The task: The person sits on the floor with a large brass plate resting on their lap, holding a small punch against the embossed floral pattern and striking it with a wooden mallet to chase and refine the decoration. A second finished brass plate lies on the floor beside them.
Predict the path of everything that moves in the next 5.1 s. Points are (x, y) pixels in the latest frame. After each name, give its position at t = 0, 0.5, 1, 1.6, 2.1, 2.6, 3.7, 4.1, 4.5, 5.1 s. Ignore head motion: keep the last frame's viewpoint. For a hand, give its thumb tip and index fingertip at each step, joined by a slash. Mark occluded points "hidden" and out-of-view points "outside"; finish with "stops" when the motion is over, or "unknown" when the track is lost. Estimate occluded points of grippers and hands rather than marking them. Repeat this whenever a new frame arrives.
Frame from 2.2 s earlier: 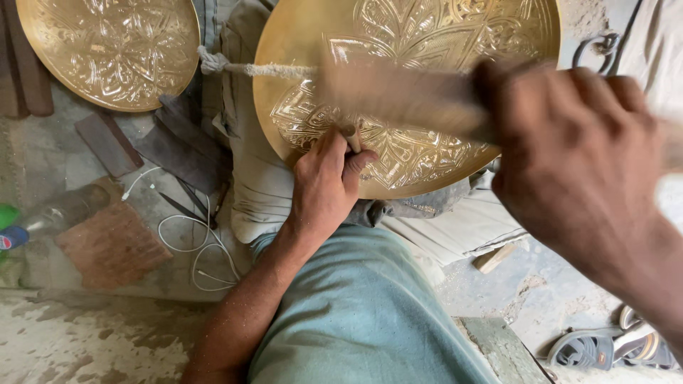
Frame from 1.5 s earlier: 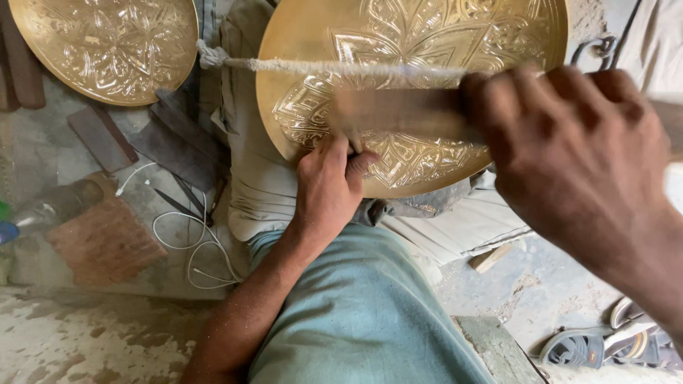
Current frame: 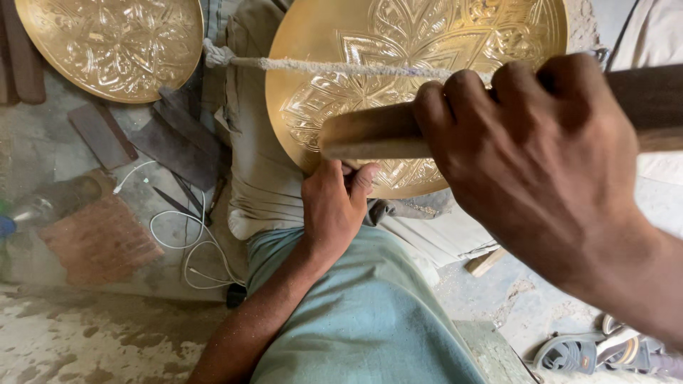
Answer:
large engraved brass plate: (414, 66) (414, 66) (414, 66) (414, 66) (398, 76) stops
wooden mallet stick: (512, 121) (514, 131) (557, 178) (485, 232) (498, 147) (492, 189) (565, 177) (519, 175) (470, 204) (494, 201)
small metal punch: (348, 171) (347, 174) (361, 138) (393, 179) (205, 78) (179, 89) (350, 135) (324, 147) (387, 153) (362, 127)
left hand: (377, 167)/(355, 165) (372, 169)/(354, 168) (375, 162)/(373, 126) (386, 189)/(396, 175) (226, 106)/(220, 83) (219, 95)/(194, 77) (368, 147)/(363, 119) (359, 145)/(354, 122) (377, 154)/(405, 148) (369, 145)/(379, 114)
right hand: (450, 114)/(465, 99) (439, 130)/(458, 118) (508, 205)/(551, 173) (481, 248)/(495, 219) (443, 163)/(482, 152) (454, 186)/(541, 202) (487, 180)/(552, 176) (501, 156)/(507, 139) (472, 219)/(488, 185) (486, 216)/(513, 195)

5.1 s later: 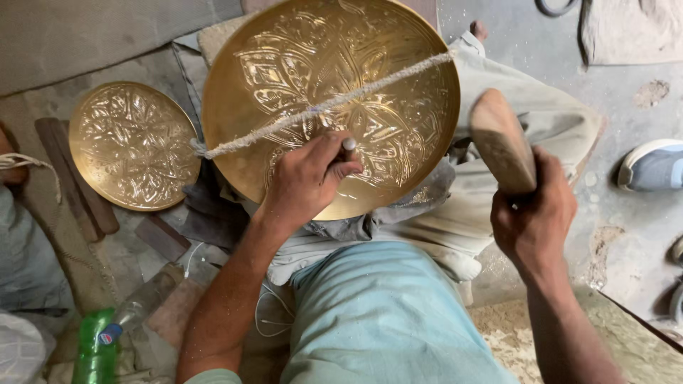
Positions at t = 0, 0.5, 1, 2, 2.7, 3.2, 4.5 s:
wooden mallet stick: (514, 162) (468, 119) (492, 137) (503, 156) (503, 159) (515, 157) (519, 171)
small metal punch: (345, 151) (337, 156) (331, 161) (363, 162) (372, 162) stops
left hand: (359, 163)/(353, 135) (356, 164)/(345, 148) (348, 167)/(343, 143) (359, 173)/(372, 148) (359, 174)/(375, 152) stops
right hand: (513, 180)/(532, 148) (482, 134)/(477, 89) (516, 138)/(511, 107) (511, 159)/(501, 135) (506, 167)/(503, 137) (495, 170)/(511, 137) (492, 187)/(508, 159)

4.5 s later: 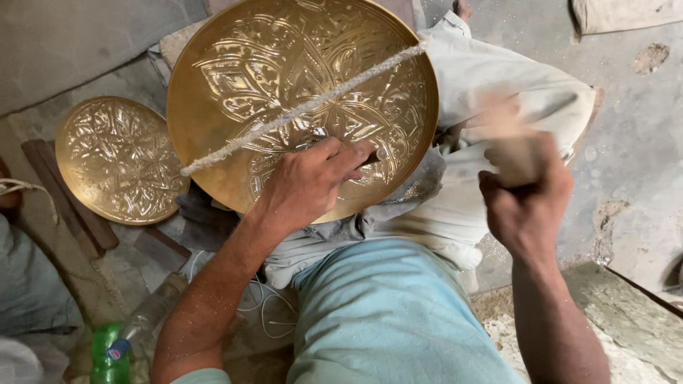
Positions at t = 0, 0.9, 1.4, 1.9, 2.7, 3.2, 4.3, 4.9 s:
wooden mallet stick: (514, 155) (492, 97) (471, 91) (462, 93) (556, 125) (577, 163) (557, 175) (518, 219)
small metal punch: (367, 160) (331, 154) (330, 153) (332, 156) (377, 154) (382, 138) (414, 168) (424, 194)
left hand: (347, 173)/(370, 146) (346, 158)/(336, 147) (350, 158)/(337, 146) (349, 160)/(338, 154) (372, 162)/(357, 155) (400, 160)/(383, 139) (417, 192)/(421, 159) (410, 203)/(444, 182)
right hand: (488, 173)/(502, 143) (483, 116)/(500, 62) (467, 122)/(460, 88) (479, 109)/(478, 75) (554, 154)/(561, 105) (542, 206)/(566, 174) (585, 192)/(576, 161) (526, 221)/(541, 196)

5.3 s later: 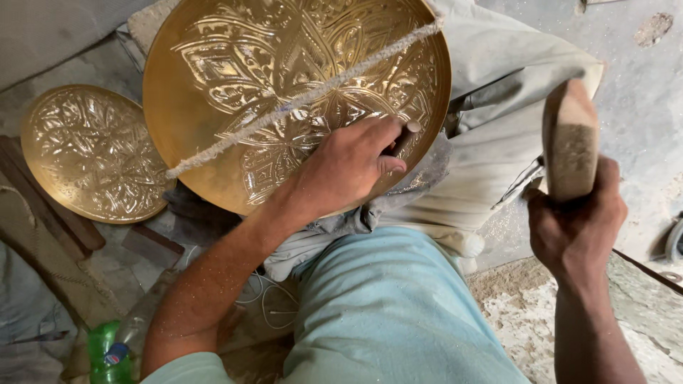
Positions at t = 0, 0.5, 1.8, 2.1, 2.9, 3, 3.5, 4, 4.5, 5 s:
wooden mallet stick: (571, 162) (542, 106) (547, 183) (525, 190) (521, 138) (515, 139) (533, 164) (540, 223) (540, 185) (527, 179)
small metal punch: (403, 139) (390, 138) (412, 158) (411, 167) (384, 144) (373, 148) (394, 158) (424, 198) (405, 150) (408, 167)
left hand: (410, 168)/(410, 133) (396, 162)/(391, 132) (404, 181)/(418, 150) (401, 185)/(413, 161) (388, 167)/(386, 139) (386, 166)/(378, 135) (395, 177)/(399, 148) (401, 189)/(417, 186) (399, 174)/(407, 146) (389, 177)/(405, 161)
right hand: (540, 189)/(569, 167) (544, 130)/(560, 84) (539, 198)/(559, 176) (535, 201)/(543, 176) (529, 138)/(526, 123) (537, 152)/(535, 134) (549, 177)/(545, 139) (500, 202)/(546, 190) (509, 190)/(545, 176) (518, 177)/(537, 156)

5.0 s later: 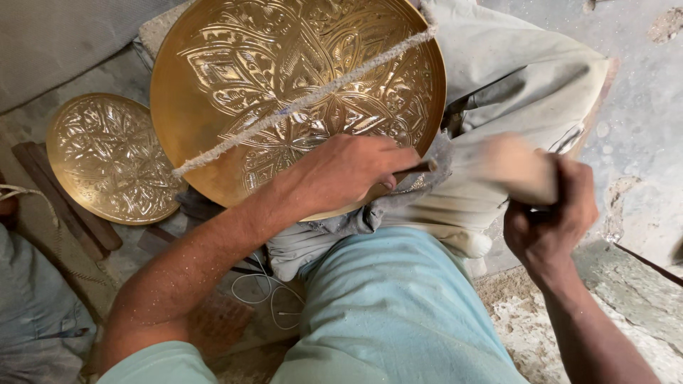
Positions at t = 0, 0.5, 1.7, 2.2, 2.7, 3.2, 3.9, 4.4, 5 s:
wooden mallet stick: (536, 179) (519, 144) (581, 156) (518, 131) (506, 93) (486, 96) (513, 90) (513, 101) (509, 120)
small metal punch: (413, 169) (377, 146) (406, 160) (368, 154) (339, 153) (335, 171) (335, 170) (334, 171) (333, 177)
left hand: (394, 178)/(410, 163) (384, 170)/(375, 145) (390, 175)/(399, 151) (380, 159)/(369, 141) (366, 158)/(349, 149) (364, 157)/(350, 154) (361, 155)/(346, 153) (361, 158)/(346, 146) (358, 162)/(344, 151)
right hand: (526, 178)/(545, 156) (540, 152)/(537, 120) (513, 181)/(555, 148) (530, 132)/(533, 108) (546, 111)/(521, 57) (487, 74)/(458, 60) (483, 78)/(466, 65) (471, 101)/(481, 78) (478, 116)/(472, 87)

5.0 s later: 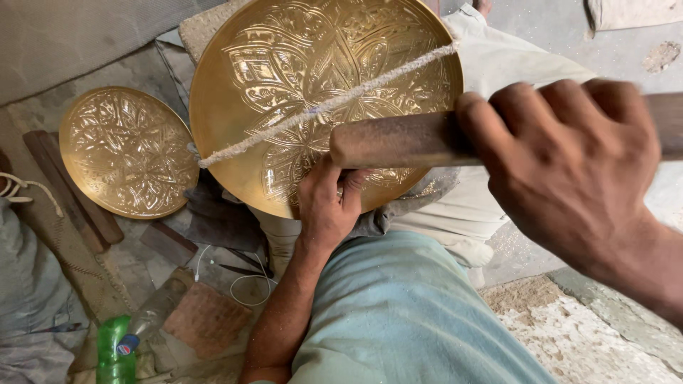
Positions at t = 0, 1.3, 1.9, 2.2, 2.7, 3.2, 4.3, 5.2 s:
wooden mallet stick: (518, 134) (545, 133) (486, 174) (566, 104) (501, 75) (517, 113) (564, 142) (538, 123)
small metal punch: (341, 181) (227, 210) (258, 197) (339, 129) (341, 126) (344, 130) (412, 157) (372, 178)
left hand: (367, 168)/(353, 157) (254, 206)/(229, 199) (284, 196)/(260, 187) (359, 139)/(341, 124) (360, 136)/(343, 116) (368, 144)/(352, 130) (419, 170)/(417, 146) (396, 176)/(381, 167)
right hand: (488, 129)/(484, 102) (508, 174)/(544, 150) (461, 172)/(491, 146) (519, 133)/(549, 100) (477, 80)/(469, 60) (515, 131)/(516, 93) (577, 136)/(559, 104) (510, 119)/(496, 93)

